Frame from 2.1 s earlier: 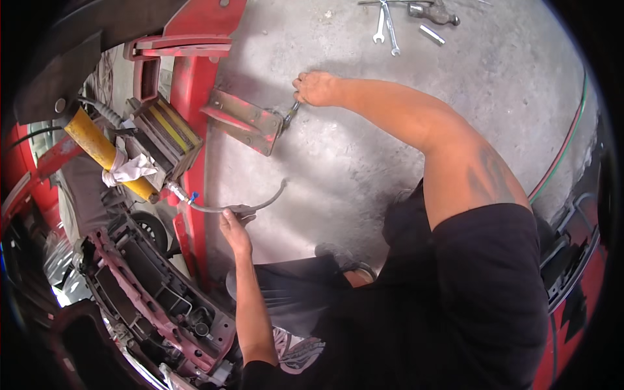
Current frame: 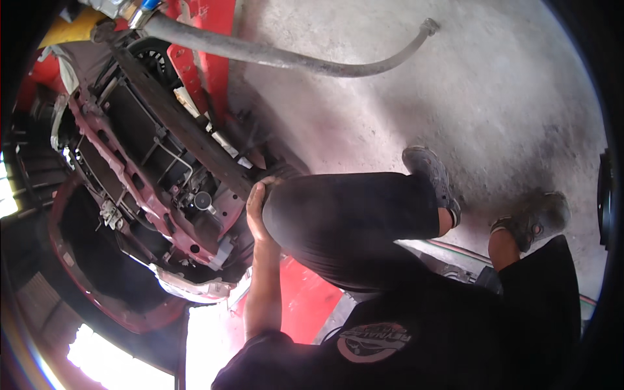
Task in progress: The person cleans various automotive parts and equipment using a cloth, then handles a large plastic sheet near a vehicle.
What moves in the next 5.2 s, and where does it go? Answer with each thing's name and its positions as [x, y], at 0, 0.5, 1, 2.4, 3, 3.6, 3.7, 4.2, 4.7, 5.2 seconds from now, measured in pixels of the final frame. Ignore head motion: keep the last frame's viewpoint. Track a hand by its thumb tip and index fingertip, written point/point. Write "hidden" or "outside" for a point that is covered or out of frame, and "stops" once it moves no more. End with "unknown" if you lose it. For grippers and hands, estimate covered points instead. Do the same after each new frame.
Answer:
left hand: [260, 185]/[276, 180] [261, 184]/[276, 177] [261, 166]/[262, 155] [135, 366]/[122, 332] unknown

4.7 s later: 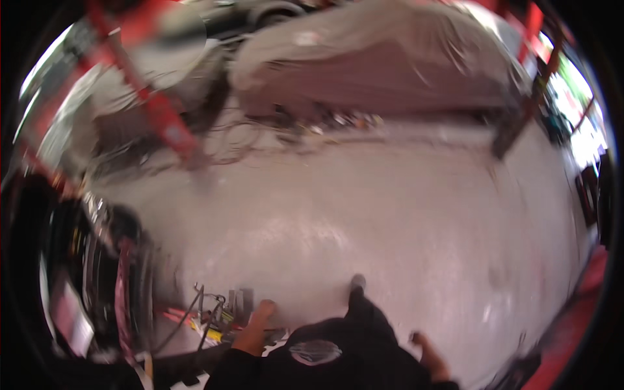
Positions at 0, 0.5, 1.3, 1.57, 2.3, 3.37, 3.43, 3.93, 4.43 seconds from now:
left hand: [272, 304]/[273, 308] [283, 213]/[284, 213] [246, 109]/[249, 108] [203, 190]/[197, 194] [243, 176]/[247, 180] [228, 210]/[236, 210] [226, 203]/[234, 203] [258, 162]/[260, 168] [205, 164]/[208, 168]
right hand: [406, 323]/[407, 316] [336, 178]/[338, 171] [273, 181]/[273, 182] [310, 155]/[315, 154] [205, 137]/[192, 137] [248, 187]/[254, 196] [245, 181]/[250, 191] [279, 163]/[280, 165] [215, 130]/[216, 131]

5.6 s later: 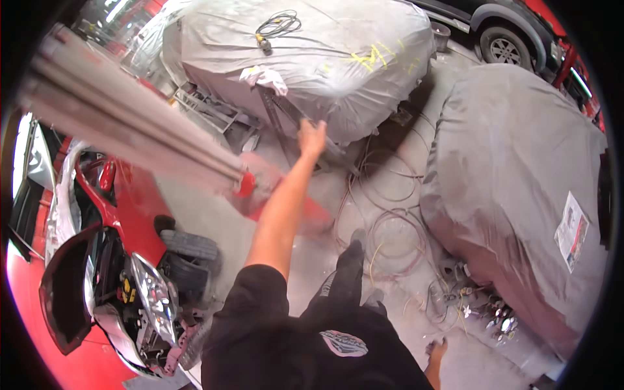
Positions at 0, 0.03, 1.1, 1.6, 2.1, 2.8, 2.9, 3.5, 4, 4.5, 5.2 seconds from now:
large white cloth: [264, 79] [264, 79] [254, 4] [388, 254] [391, 326] [374, 337] [374, 357] [342, 363] [355, 351] [357, 343] [384, 321]
left hand: [325, 137]/[311, 134] [310, 119]/[296, 120] [251, 9]/[252, 15] [388, 260]/[392, 246] [372, 328]/[381, 326] [306, 369]/[304, 365] [306, 372]/[303, 367] [310, 388]/[313, 388] [321, 383]/[323, 383] [318, 375]/[320, 374] [322, 356]/[320, 353]
right hand: [433, 339]/[444, 333] [429, 343]/[440, 338] [410, 247]/[418, 235] [396, 239]/[388, 228] [374, 351]/[375, 335] [368, 343]/[370, 341] [360, 356]/[360, 354] [319, 374]/[322, 375] [329, 364]/[332, 364] [354, 351]/[358, 350] [376, 329]/[377, 332]

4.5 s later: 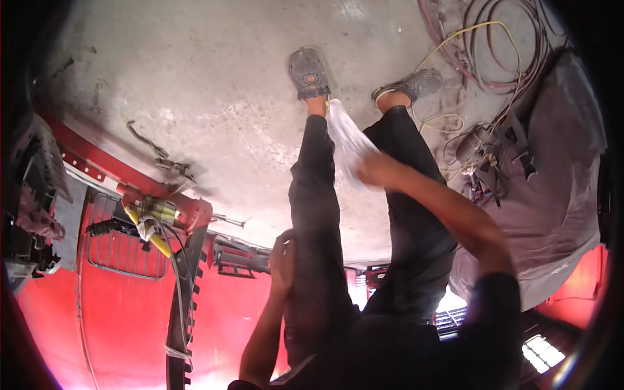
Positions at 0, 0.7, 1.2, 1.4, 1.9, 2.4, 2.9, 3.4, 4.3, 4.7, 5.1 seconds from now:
large white cloth: [349, 142] [415, 127] [411, 191] [389, 302] [237, 326] outside hidden [517, 212] outside hidden hidden
left hand: [292, 241]/[291, 231] [313, 210]/[307, 196] [305, 199]/[298, 186] [294, 196]/[284, 183] [205, 244]/[205, 228] outside outside [355, 246]/[349, 239] [351, 277]/[350, 259] [362, 276]/[360, 255] [337, 255]/[328, 231]
right hand: [361, 180]/[366, 179] [412, 155]/[406, 154] [408, 213]/[402, 205] [382, 311]/[376, 306] [272, 352]/[269, 347] outside unknown

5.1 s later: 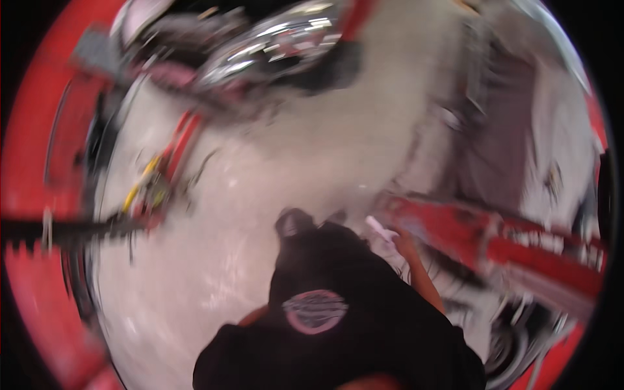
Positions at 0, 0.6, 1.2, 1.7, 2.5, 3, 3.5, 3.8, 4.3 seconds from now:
large white cloth: [381, 231] [397, 163] [464, 72] [487, 61] [480, 148] [548, 193] stops
left hand: [284, 287]/[282, 280] [330, 136]/[328, 129] [476, 61]/[477, 72] [487, 47]/[488, 58] [503, 150]/[500, 152] [532, 182]/[532, 182] [414, 188]/[411, 190] [395, 247]/[391, 246] [397, 270]/[395, 266]
right hand: [394, 238]/[391, 228] [419, 162]/[414, 158] [499, 67]/[496, 67] [504, 47]/[502, 47] [459, 140]/[455, 155] [417, 171]/[411, 178] [520, 230]/[517, 229] [470, 381]/[469, 387] outside

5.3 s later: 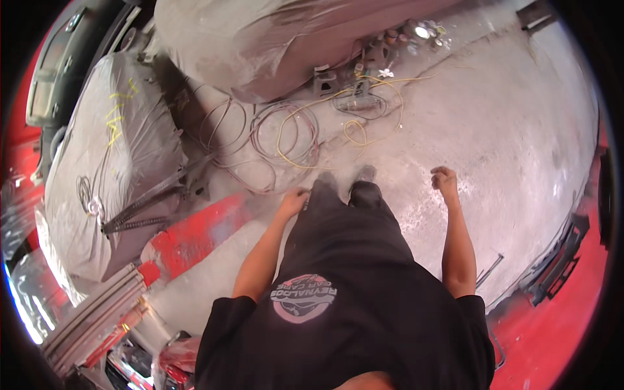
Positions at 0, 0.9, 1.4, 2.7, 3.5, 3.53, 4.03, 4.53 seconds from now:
left hand: [306, 195]/[306, 192] [382, 160]/[378, 150] [448, 144]/[447, 141] [381, 83]/[378, 81] [384, 77]/[380, 76] [383, 76]/[380, 76] [386, 77]/[385, 79] [391, 77]/[384, 72]
right hand: [437, 176]/[431, 174] [442, 143]/[441, 141] [485, 122]/[485, 125] [386, 77]/[386, 78] [386, 67]/[386, 69] [383, 67]/[384, 69] [385, 64]/[389, 66] [388, 63]/[391, 67]

